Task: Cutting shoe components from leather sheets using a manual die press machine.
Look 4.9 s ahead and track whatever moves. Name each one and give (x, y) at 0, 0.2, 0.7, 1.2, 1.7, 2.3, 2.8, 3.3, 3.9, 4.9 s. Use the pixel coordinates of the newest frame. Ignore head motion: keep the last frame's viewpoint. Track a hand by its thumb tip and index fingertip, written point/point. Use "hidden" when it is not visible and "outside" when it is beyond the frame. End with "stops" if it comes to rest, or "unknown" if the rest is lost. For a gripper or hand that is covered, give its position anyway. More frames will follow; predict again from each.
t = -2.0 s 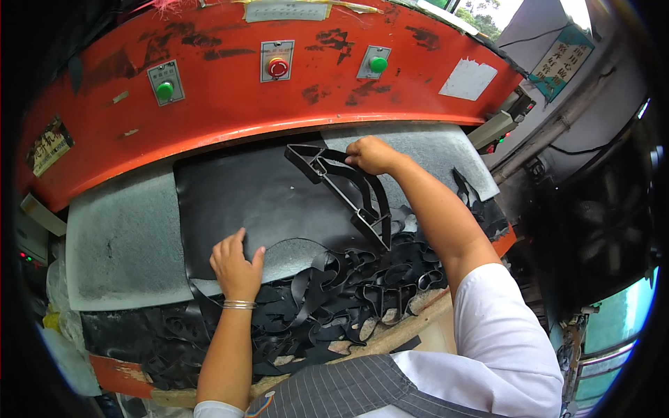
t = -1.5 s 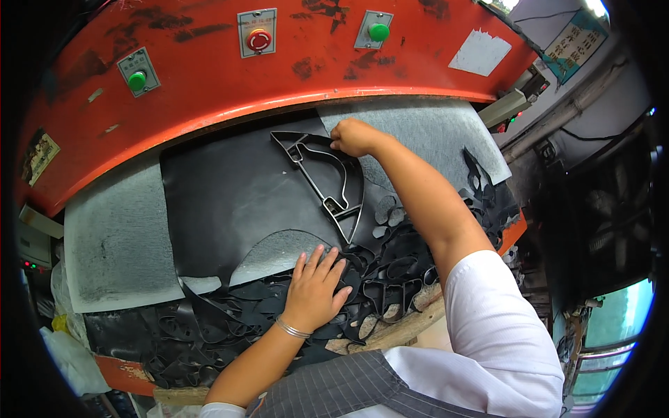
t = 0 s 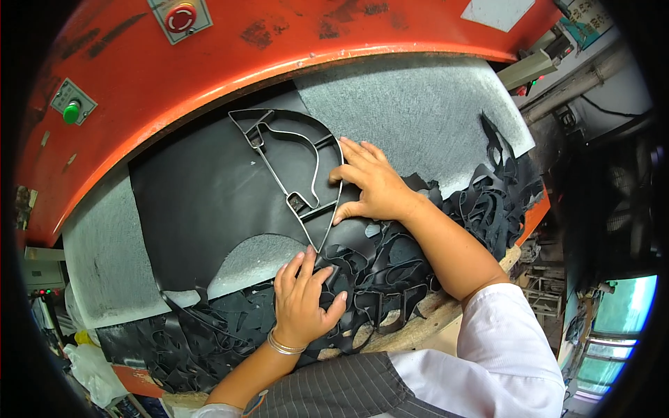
curved metal cutting die: (294, 172) (294, 173) (297, 175) (308, 185) (326, 225) (326, 225) (326, 225) (299, 191) (396, 151) (242, 179)
black leather sheet: (219, 199) (219, 199) (219, 199) (219, 199) (219, 199) (219, 199) (219, 199) (227, 217) (234, 204) (222, 205)
left hand: (340, 296)/(327, 270) (339, 296)/(326, 272) (339, 299)/(328, 276) (341, 304)/(328, 282) (160, 338)/(160, 333) (325, 406)/(314, 401) (332, 398)/(321, 390) (173, 284)/(156, 283) (179, 287)/(167, 295) (187, 279)/(158, 259)
right hand: (338, 224)/(335, 179) (338, 224)/(332, 179) (340, 225)/(338, 184) (342, 231)/(334, 186) (458, 162)/(486, 126) (371, 390)/(367, 379) (368, 380)/(353, 374) (296, 229)/(281, 223) (390, 146)/(365, 135) (234, 146)/(251, 131)

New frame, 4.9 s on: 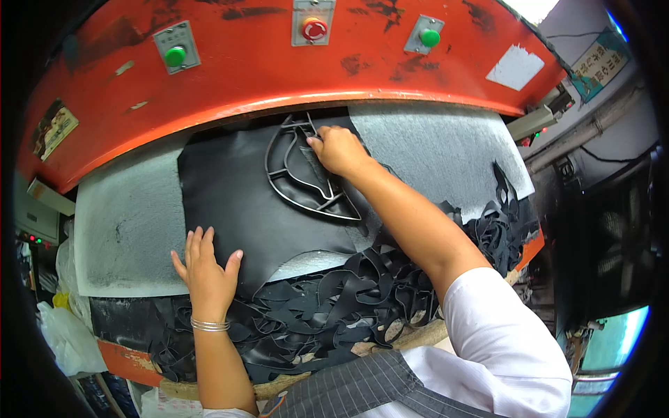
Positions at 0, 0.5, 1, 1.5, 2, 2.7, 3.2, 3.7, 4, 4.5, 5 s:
curved metal cutting die: (306, 176) (314, 162) (313, 156) (310, 159) (317, 181) hidden hidden (334, 226) (306, 182) (355, 194) (418, 184)
black leather sheet: (256, 204) (251, 217) (251, 217) (251, 217) (251, 217) (251, 217) (251, 217) (251, 217) (251, 217) (261, 214) (272, 210)
sliding press table with grey cutting board: (308, 256) (308, 256) (308, 256) (308, 256) (322, 253) (360, 362) (327, 290) (303, 253) stops
left hand: (240, 253)/(211, 228) (290, 173)/(271, 146) (285, 166)/(272, 139) (283, 169)/(270, 142) (291, 176)/(267, 150) (219, 292)/(212, 316) (351, 385)/(343, 381) (344, 364)/(336, 355) (268, 203)/(263, 180) unknown
right hand: (313, 143)/(326, 136) (353, 221)/(354, 173) (361, 215)/(355, 172) (359, 214)/(352, 174) (357, 227)/(353, 181) (542, 162)/(573, 148) (367, 384)/(360, 373) (357, 325)/(355, 301) (306, 224)/(309, 197) (390, 240)/(393, 227) (427, 248)/(439, 236)

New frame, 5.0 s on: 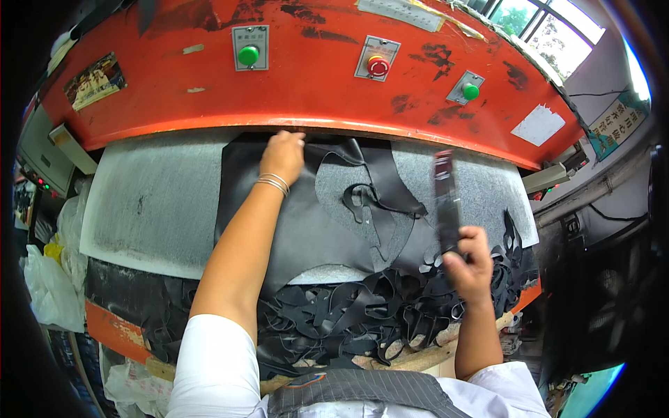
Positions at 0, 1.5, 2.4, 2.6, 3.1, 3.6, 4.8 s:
curved metal cutting die: (447, 204) (395, 208) (432, 228) (434, 224) (380, 188) (281, 176) (298, 180)
black leather sheet: (298, 214) (273, 212) (278, 209) (277, 203) (264, 203) (265, 212) (265, 212)
left hand: (305, 147)/(306, 141) (235, 265)/(206, 252) (313, 151)/(303, 142) (309, 141)/(297, 138) (331, 182)/(329, 154) (240, 192)/(242, 167) (249, 185)/(248, 166)
right hand: (445, 262)/(456, 253) (389, 269)/(396, 258) (424, 280)/(432, 269) (424, 275)/(431, 264) (371, 272)/(377, 256) (259, 236)/(264, 228) (315, 264)/(324, 219)

